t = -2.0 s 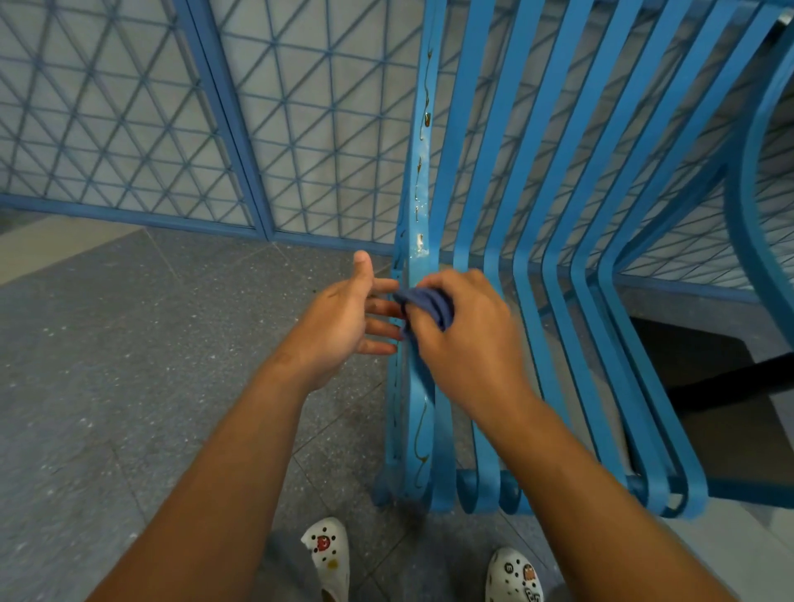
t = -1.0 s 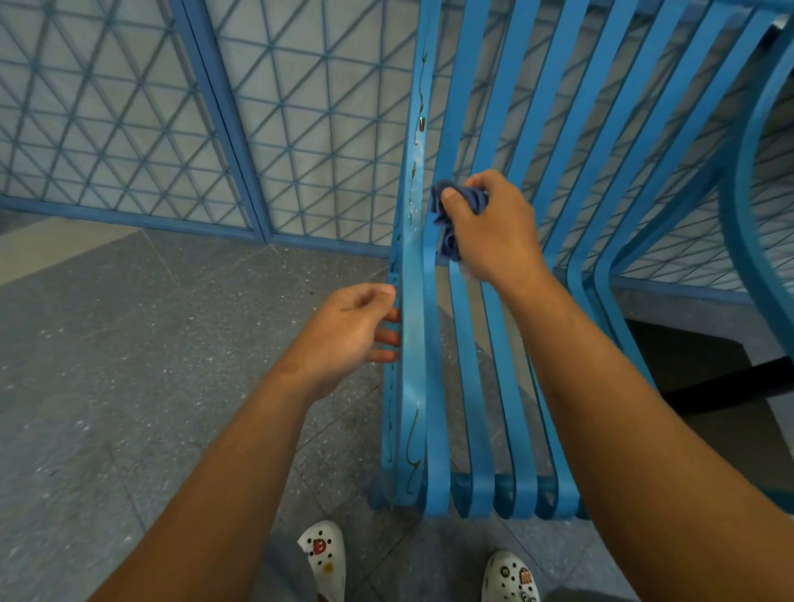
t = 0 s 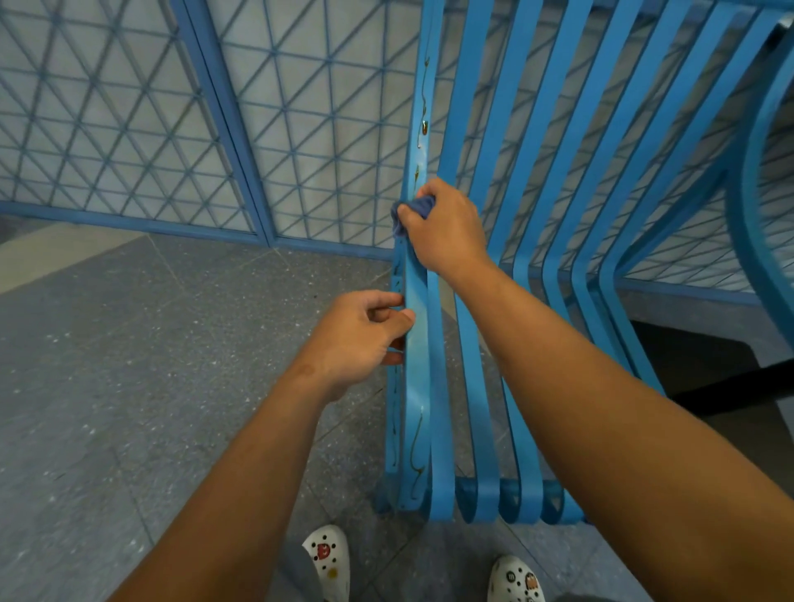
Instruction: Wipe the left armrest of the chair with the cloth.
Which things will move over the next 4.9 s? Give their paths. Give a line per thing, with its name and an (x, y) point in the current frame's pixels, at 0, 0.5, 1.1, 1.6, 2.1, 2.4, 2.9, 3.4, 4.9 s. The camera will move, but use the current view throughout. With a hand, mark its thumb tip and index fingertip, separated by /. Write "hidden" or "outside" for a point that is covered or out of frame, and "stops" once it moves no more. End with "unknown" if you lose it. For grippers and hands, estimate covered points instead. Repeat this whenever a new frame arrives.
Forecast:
dark blue cloth: (414, 210) (421, 243) (418, 225) (416, 178) (424, 234) (420, 187) (430, 336) (428, 233) (425, 163)
left hand: (412, 312)/(420, 305) (409, 310)/(413, 299) (413, 296)/(413, 285) (410, 283)/(411, 279) (412, 286)/(416, 282) (407, 289)/(416, 286) (374, 257)/(397, 279) (387, 263)/(406, 276) (410, 283)/(407, 269)
right hand: (403, 202)/(417, 213) (408, 235)/(424, 243) (420, 213)/(431, 223) (420, 165)/(430, 177) (403, 224)/(423, 236) (399, 171)/(412, 184) (408, 332)/(430, 337) (411, 222)/(426, 232) (407, 146)/(424, 170)

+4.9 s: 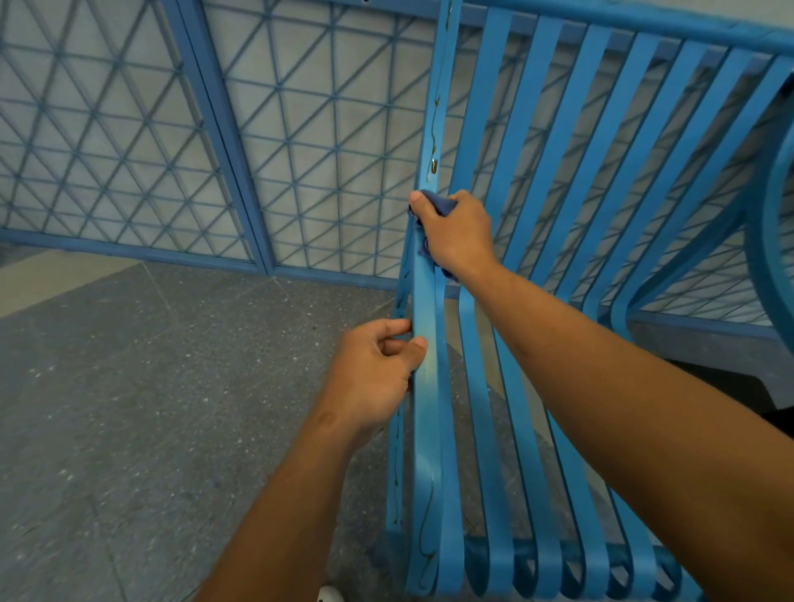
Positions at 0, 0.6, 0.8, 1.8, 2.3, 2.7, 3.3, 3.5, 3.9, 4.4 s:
dark blue cloth: (437, 206) (433, 225) (435, 187) (428, 193) (440, 186) (428, 181) (425, 292) (427, 349) (429, 554) (427, 542)
left hand: (422, 338)/(417, 320) (420, 334)/(418, 317) (419, 334)/(417, 318) (419, 331)/(421, 317) (419, 332)/(418, 315) (416, 331)/(417, 316) (372, 294)/(423, 330) (375, 314)/(415, 354) (404, 409)/(426, 422) (402, 400)/(416, 417)
right hand: (418, 188)/(436, 213) (421, 212)/(431, 237) (428, 169)/(439, 191) (428, 162)/(438, 184) (435, 164)/(447, 179) (427, 156)/(436, 176) (418, 271)/(434, 289) (416, 328)/(433, 348) (407, 517)/(436, 534) (404, 504)/(436, 515)

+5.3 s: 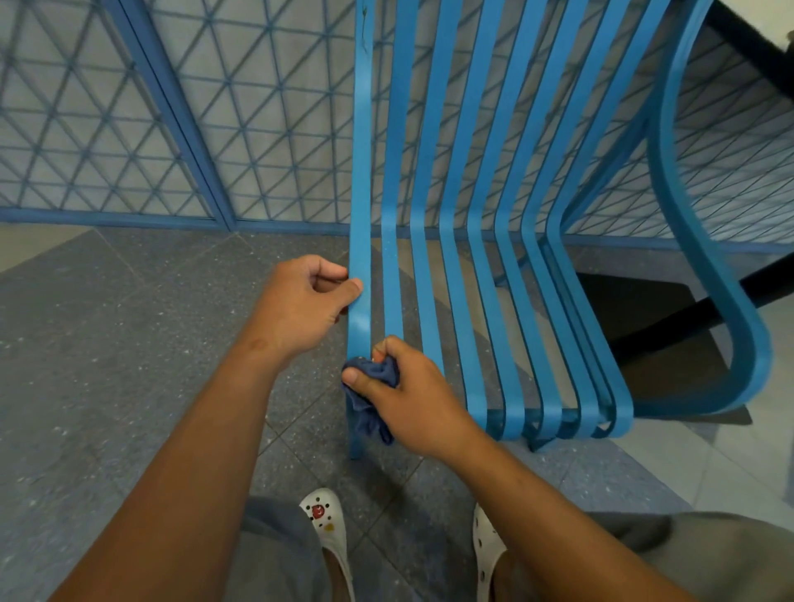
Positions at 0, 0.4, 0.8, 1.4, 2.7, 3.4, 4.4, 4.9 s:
dark blue cloth: (368, 395) (355, 377) (360, 364) (363, 343) (386, 340) (393, 349) (375, 241) (375, 230)
left hand: (358, 279)/(350, 277) (342, 264)/(340, 261) (339, 260)/(340, 263) (340, 258)/(339, 260) (368, 236)/(344, 191) (360, 240)/(344, 198) (357, 238)/(344, 192) (359, 237)/(344, 192)
right hand: (349, 369)/(378, 377) (336, 340)/(358, 357) (337, 339)/(358, 349) (339, 310)/(362, 325) (389, 326)/(375, 327) (394, 333)/(372, 318) (384, 250)/(372, 250) (386, 248)/(370, 248)

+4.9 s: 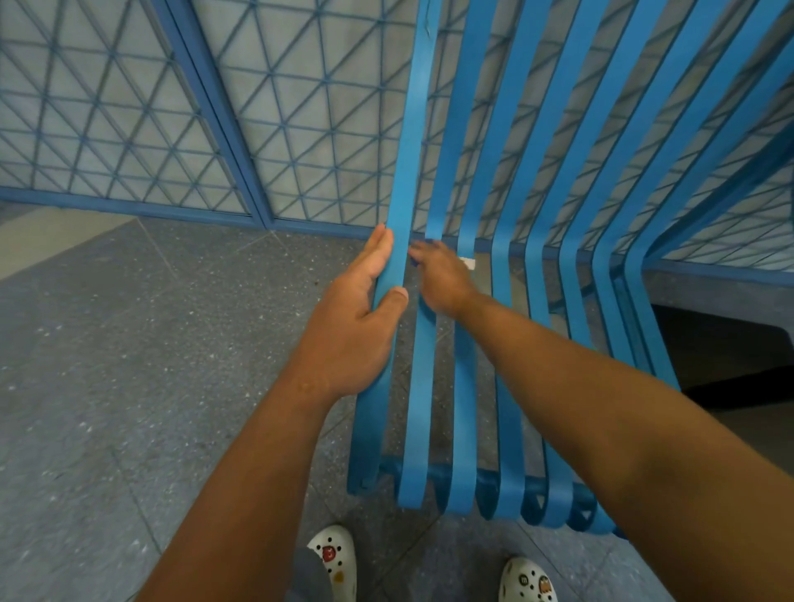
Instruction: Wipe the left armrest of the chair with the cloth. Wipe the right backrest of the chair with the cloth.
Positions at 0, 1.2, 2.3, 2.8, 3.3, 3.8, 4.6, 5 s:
dark blue cloth: (418, 256) (421, 305) (555, 550) outside outside outside outside outside
blue slatted metal armchair: (561, 248) (561, 248) (561, 248) (561, 248) (561, 248) (561, 248) (510, 257) (496, 255)
left hand: (400, 290)/(385, 227) (401, 289)/(386, 226) (466, 371)/(472, 308) (728, 500)/(760, 466) outside outside (754, 424)/(792, 410) (750, 391)/(713, 346)
right hand: (430, 277)/(412, 275) (435, 335)/(407, 321) (570, 530)/(530, 497) outside outside outside outside outside/(779, 573)

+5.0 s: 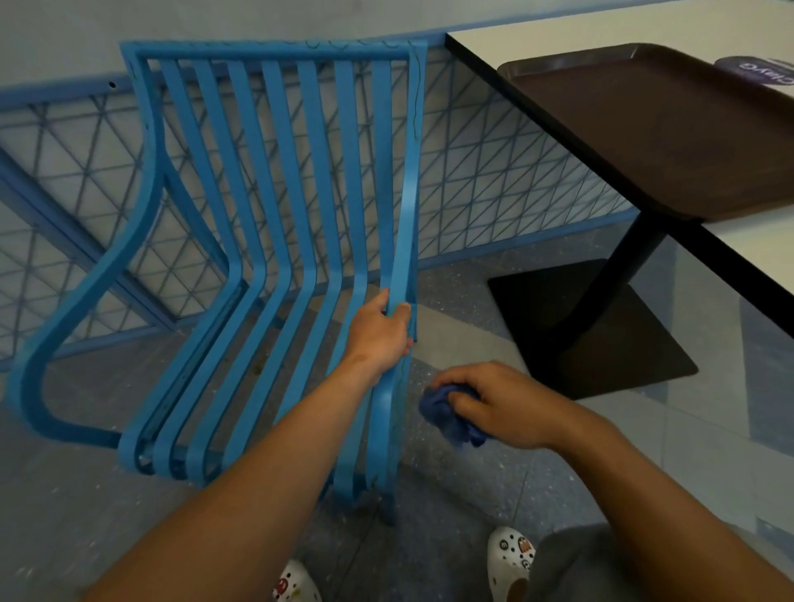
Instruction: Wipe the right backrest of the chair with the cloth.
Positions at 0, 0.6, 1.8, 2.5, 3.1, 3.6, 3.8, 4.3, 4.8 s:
dark blue cloth: (448, 413) (466, 336) (382, 367) (354, 444) (338, 476) (347, 454) (317, 519) (310, 562) (315, 541)
blue slatted metal armchair: (308, 281) (313, 281) (316, 294) stops
left hand: (406, 301)/(396, 284) (411, 340)/(397, 294) (332, 350)/(355, 362) (280, 429)/(294, 406) (276, 461)/(294, 436) (277, 481)/(295, 451) (276, 508)/(298, 478) (264, 480)/(303, 485) (267, 476)/(308, 487)
right hand: (450, 390)/(425, 392) (480, 317)/(461, 306) (372, 367)/(372, 343) (338, 449)/(333, 419) (322, 492)/(310, 461) (337, 467)/(330, 439) (304, 557)/(299, 524) (302, 578)/(302, 552) (305, 554)/(304, 519)

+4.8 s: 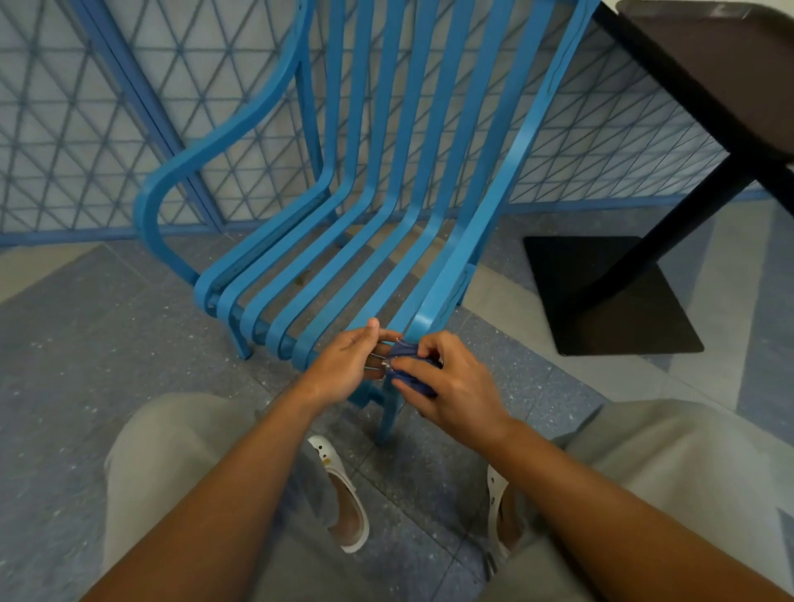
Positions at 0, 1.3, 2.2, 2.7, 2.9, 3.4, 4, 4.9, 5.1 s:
dark blue cloth: (409, 371) (477, 248) (489, 248) (456, 256) (442, 260) (477, 243) (541, 196) (614, 119) (548, 187)
blue slatted metal armchair: (380, 209) (380, 209) (383, 211) (396, 209) (403, 203) (415, 194) stops
left hand: (375, 318)/(401, 337) (444, 287)/(455, 272) (450, 307)/(441, 270) (401, 312)/(398, 269) (379, 308)/(386, 269) (424, 264)/(415, 242) (506, 206)/(507, 191) stops
right hand: (402, 378)/(401, 355) (470, 239)/(469, 227) (473, 225)/(475, 226) (447, 233)/(454, 238) (433, 236)/(441, 241) (470, 230)/(471, 221) (532, 190)/(537, 175) (604, 105)/(612, 88) (537, 188)/(542, 170)

